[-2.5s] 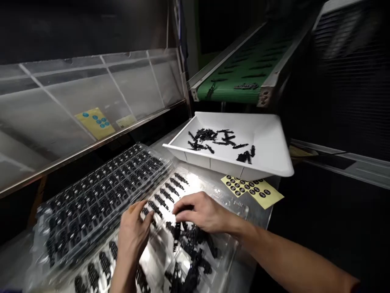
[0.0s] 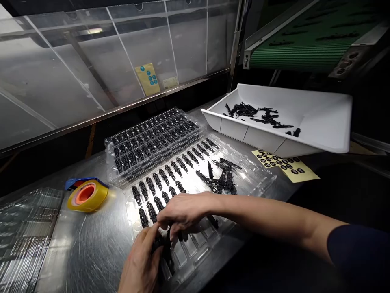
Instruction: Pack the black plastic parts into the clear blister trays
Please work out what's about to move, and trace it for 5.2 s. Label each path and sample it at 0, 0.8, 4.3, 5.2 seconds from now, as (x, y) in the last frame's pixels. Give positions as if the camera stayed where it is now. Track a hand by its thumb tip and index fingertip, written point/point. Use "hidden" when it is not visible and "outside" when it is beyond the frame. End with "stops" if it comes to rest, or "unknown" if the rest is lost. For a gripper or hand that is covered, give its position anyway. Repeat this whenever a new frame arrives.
black plastic part: (165, 251) (162, 243) hidden hidden
left hand: (158, 245)/(162, 225) (172, 240)/(170, 239) (177, 221)/(174, 207) (195, 176)/(203, 173)
right hand: (172, 240)/(167, 232) (176, 215)/(177, 213) (206, 200)/(199, 200) (221, 191)/(216, 183)

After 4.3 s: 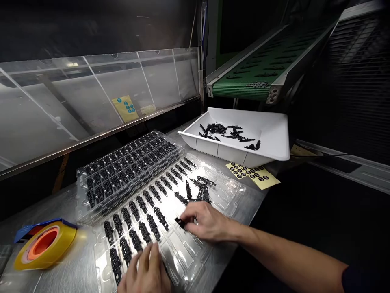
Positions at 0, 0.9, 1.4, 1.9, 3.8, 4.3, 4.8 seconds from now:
black plastic part: hidden hidden hidden (188, 212) (194, 214) (187, 239) (187, 242)
black plastic part: hidden hidden (204, 187) (188, 226) (181, 242) (186, 238) (186, 238)
black plastic part: hidden (198, 218) (198, 218) (175, 268) hidden hidden hidden
left hand: (156, 255)/(154, 238) (175, 198)/(183, 194) (159, 220)/(168, 218) (165, 264)/(168, 251) unknown
right hand: (184, 223)/(179, 224) (201, 210)/(196, 202) (205, 193)/(204, 192) (190, 226)/(197, 228) (189, 255)/(188, 251) (188, 227)/(184, 229) (181, 230)/(182, 231)

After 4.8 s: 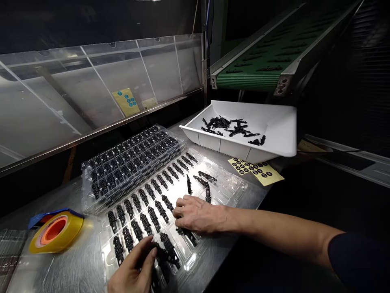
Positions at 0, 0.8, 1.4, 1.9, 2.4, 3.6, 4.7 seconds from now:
black plastic part: (189, 185) (189, 185) (189, 185) (189, 185) (189, 185) (182, 194) (180, 193)
black plastic part: (207, 177) (207, 177) (207, 177) (207, 177) (207, 177) (207, 177) (201, 169)
black plastic part: (208, 196) (208, 196) (195, 206) (193, 201) (201, 213) stops
black plastic part: (188, 234) (193, 223) stops
right hand: (182, 223)/(183, 224) (190, 218)/(194, 219) (195, 216)/(198, 208) (195, 205)/(195, 204) (204, 214)/(201, 217) (175, 188)/(175, 186) (207, 169)/(207, 173)

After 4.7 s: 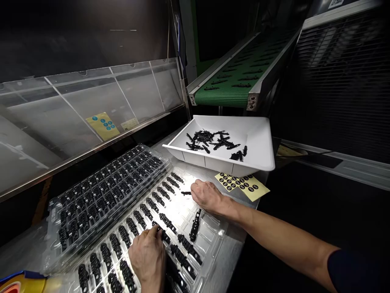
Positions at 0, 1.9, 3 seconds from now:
left hand: (158, 229)/(156, 227) (184, 175)/(183, 177) (211, 127)/(209, 129)

